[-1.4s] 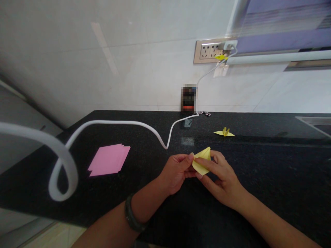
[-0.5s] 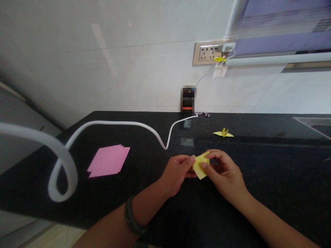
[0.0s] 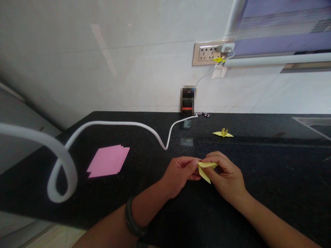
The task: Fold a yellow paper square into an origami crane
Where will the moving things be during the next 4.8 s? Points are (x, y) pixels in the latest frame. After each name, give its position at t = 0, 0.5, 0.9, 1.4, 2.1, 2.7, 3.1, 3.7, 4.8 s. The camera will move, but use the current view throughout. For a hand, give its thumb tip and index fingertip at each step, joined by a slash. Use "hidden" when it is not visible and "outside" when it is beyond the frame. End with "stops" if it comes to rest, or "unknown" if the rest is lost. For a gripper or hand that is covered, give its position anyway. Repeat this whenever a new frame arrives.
partly folded yellow paper: (204, 170) (205, 169) (202, 172) (203, 178) (191, 160) (194, 160) (195, 159) (196, 166) (196, 170)
left hand: (198, 162)/(205, 162) (199, 162)/(204, 163) (200, 163)/(202, 166) (203, 171)/(203, 175) (191, 156)/(188, 154) (196, 162)/(193, 153) (198, 163)/(196, 158) (197, 163)/(193, 156) (199, 166)/(198, 166)
right hand: (205, 166)/(203, 165) (207, 161)/(207, 154) (206, 163)/(201, 155) (202, 166)/(197, 161) (198, 169)/(198, 164) (203, 162)/(199, 157) (205, 161)/(200, 155) (204, 163)/(201, 159) (205, 169)/(200, 164)

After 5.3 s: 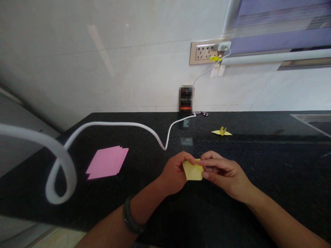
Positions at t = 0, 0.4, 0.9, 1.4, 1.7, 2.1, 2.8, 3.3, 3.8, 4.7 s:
left hand: (201, 174)/(195, 166) (196, 173)/(196, 168) (198, 173)/(198, 170) (197, 170)/(197, 170) (197, 166)/(195, 167) (195, 162)/(195, 164) (193, 160)/(194, 167) (197, 164)/(197, 164) (197, 163)/(195, 162) (191, 166)/(193, 160)
right hand: (205, 176)/(199, 165) (207, 172)/(199, 165) (205, 174)/(198, 167) (204, 173)/(197, 167) (204, 168)/(198, 168) (200, 164)/(195, 162) (198, 164)/(196, 167) (199, 162)/(198, 167) (202, 162)/(198, 162) (202, 170)/(205, 160)

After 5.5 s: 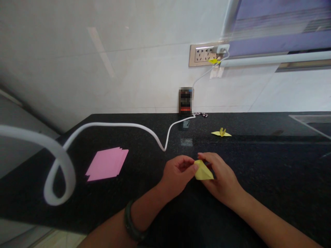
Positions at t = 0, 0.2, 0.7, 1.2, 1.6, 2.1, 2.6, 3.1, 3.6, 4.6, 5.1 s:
partly folded yellow paper: (203, 171) (201, 169) (202, 169) (199, 172) (200, 168) (199, 172) (199, 171) (199, 171) (199, 169) (196, 170) (198, 171)
left hand: (197, 166)/(196, 163) (194, 164)/(196, 165) (194, 166)/(197, 166) (194, 164)/(197, 166) (198, 166)/(199, 169) (195, 162)/(199, 169) (196, 166)/(199, 172) (194, 164)/(198, 169) (199, 169)/(201, 167) (198, 166)/(202, 159) (198, 166)/(197, 165)
right hand: (203, 172)/(199, 156) (207, 170)/(203, 152) (208, 165)/(202, 160) (201, 164)/(199, 165) (203, 162)/(200, 163) (205, 165)/(203, 167) (201, 168)/(199, 170) (204, 162)/(201, 170) (204, 161)/(200, 165) (201, 171)/(199, 167) (201, 166)/(199, 168)

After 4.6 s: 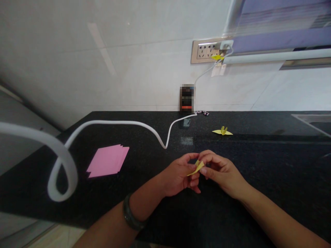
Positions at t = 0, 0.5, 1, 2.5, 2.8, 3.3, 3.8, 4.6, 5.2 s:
partly folded yellow paper: (197, 168) (200, 169) (200, 168) (200, 170) (198, 167) (197, 171) (199, 171) (200, 176) (201, 177)
left hand: (200, 165)/(203, 157) (199, 164)/(198, 164) (199, 164)/(199, 164) (200, 166)/(199, 166) (199, 165)/(200, 167) (196, 166)/(198, 169) (193, 166)/(201, 168) (196, 170)/(199, 175) (196, 170)/(198, 174)
right hand: (202, 170)/(200, 166) (202, 165)/(201, 166) (203, 165)/(200, 164) (208, 168)/(202, 167) (203, 167)/(199, 165) (202, 166)/(200, 169) (204, 166)/(203, 170) (205, 169)/(201, 175) (208, 170)/(199, 172)

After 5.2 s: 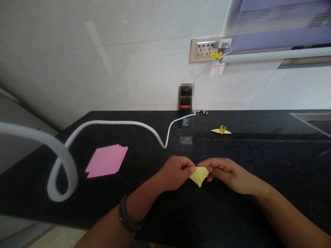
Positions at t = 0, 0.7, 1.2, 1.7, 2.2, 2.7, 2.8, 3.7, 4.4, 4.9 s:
partly folded yellow paper: (199, 176) (196, 155) (197, 159) (194, 158) (194, 157) (195, 156) (195, 156) (199, 162) stops
left hand: (195, 169)/(196, 173) (194, 159)/(196, 163) (198, 167)/(198, 164) (200, 167)/(200, 165) (199, 166)/(199, 165) (198, 166)/(200, 163) (198, 165)/(200, 162) (199, 166)/(199, 161) (191, 156)/(199, 162) (195, 159)/(199, 166)
right hand: (207, 169)/(197, 171) (204, 168)/(200, 158) (204, 159)/(204, 160) (205, 162)/(201, 157) (204, 163)/(198, 155) (203, 159)/(204, 158) (203, 162)/(202, 162) (204, 170)/(193, 163) (203, 170)/(193, 161) (211, 163)/(202, 167)

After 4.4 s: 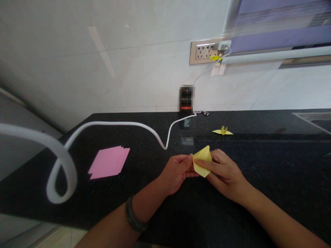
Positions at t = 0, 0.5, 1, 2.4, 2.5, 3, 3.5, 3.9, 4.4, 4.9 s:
partly folded yellow paper: (202, 162) (202, 161) (205, 169) (191, 157) (193, 158) (195, 169) (195, 167) (193, 167) (193, 169) (194, 172)
left hand: (192, 156)/(201, 163) (197, 159)/(200, 166) (198, 165)/(201, 171) (192, 159)/(187, 147) (192, 159)/(189, 152) (200, 169)/(198, 159) (200, 165)/(198, 160) (195, 162)/(196, 160) (197, 163)/(195, 163) (198, 164)/(197, 166)
right hand: (205, 171)/(194, 161) (213, 163)/(204, 167) (205, 161)/(202, 162) (199, 167)/(198, 157) (200, 165)/(199, 155) (203, 160)/(198, 160) (201, 161)/(198, 160) (200, 162)/(198, 159) (201, 163)/(196, 161) (201, 164)/(199, 165)

